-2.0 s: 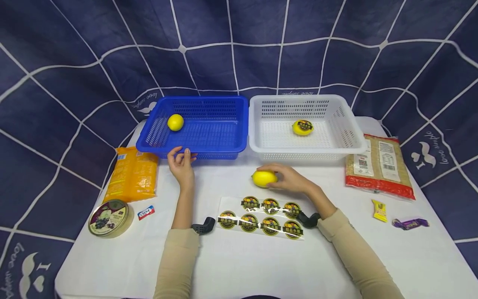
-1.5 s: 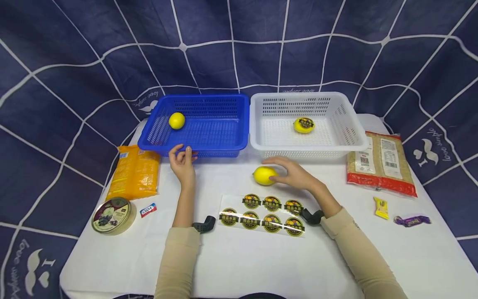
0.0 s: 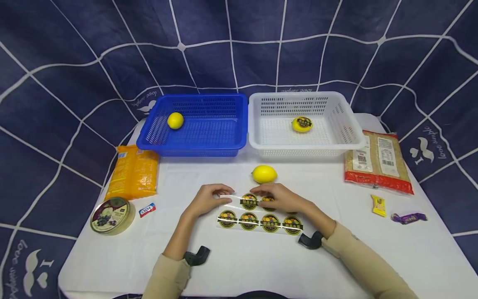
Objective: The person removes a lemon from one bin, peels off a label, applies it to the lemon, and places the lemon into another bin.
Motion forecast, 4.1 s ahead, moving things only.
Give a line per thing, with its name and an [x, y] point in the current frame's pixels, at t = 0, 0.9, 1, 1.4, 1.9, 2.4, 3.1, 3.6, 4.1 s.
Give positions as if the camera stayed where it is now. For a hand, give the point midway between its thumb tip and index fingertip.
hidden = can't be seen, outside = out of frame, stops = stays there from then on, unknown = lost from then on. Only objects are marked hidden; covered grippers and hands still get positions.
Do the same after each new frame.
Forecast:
round black and gold label: [249, 202] [249, 200] [250, 198] [262, 183] [276, 172] [269, 174] [266, 176] stops
left hand: [229, 198] [228, 197] [228, 197] [227, 185] [256, 170] [262, 176] stops
right hand: [252, 200] [247, 197] [248, 195] [263, 179] [277, 168] [270, 170] [265, 170] stops

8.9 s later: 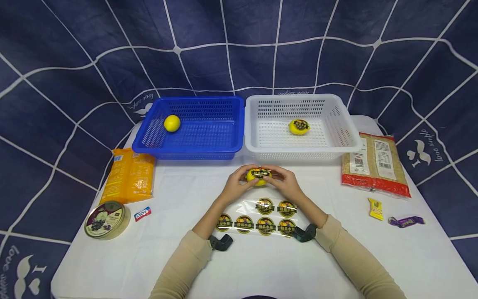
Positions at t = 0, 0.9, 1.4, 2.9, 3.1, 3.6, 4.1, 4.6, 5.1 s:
yellow lemon: [258, 176] [258, 175] [258, 174] [283, 121] [281, 122] [279, 123] stops
round black and gold label: [260, 173] [260, 173] [260, 173] [286, 121] [284, 122] [280, 121] stops
left hand: [256, 175] [254, 175] [254, 174] [284, 119] [282, 120] [278, 119] [277, 116] [218, 121] [158, 150]
right hand: [261, 174] [301, 154] [313, 147] [311, 148] [310, 148] [310, 148] [311, 149] [311, 149] [297, 149]

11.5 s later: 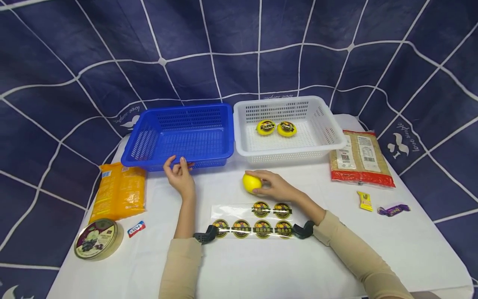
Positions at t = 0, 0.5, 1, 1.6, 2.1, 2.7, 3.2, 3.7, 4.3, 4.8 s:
left hand: [172, 157] [162, 161] [205, 184] [227, 210] [227, 211] [228, 211] [223, 206] [222, 181] [246, 180] [253, 183]
right hand: [248, 183] [264, 181] [265, 204] [262, 211] [259, 210] [262, 209] [264, 203] stops

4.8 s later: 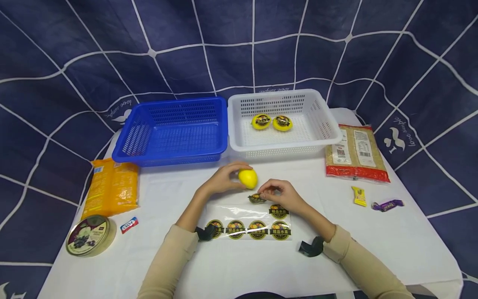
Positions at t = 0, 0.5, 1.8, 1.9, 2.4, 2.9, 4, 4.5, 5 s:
round black and gold label: [257, 198] [258, 193] [259, 178] [259, 178] [254, 181] [253, 182] [251, 178] stops
right hand: [259, 196] [261, 192] [263, 175] [262, 175] [254, 175] [252, 175] [252, 179] stops

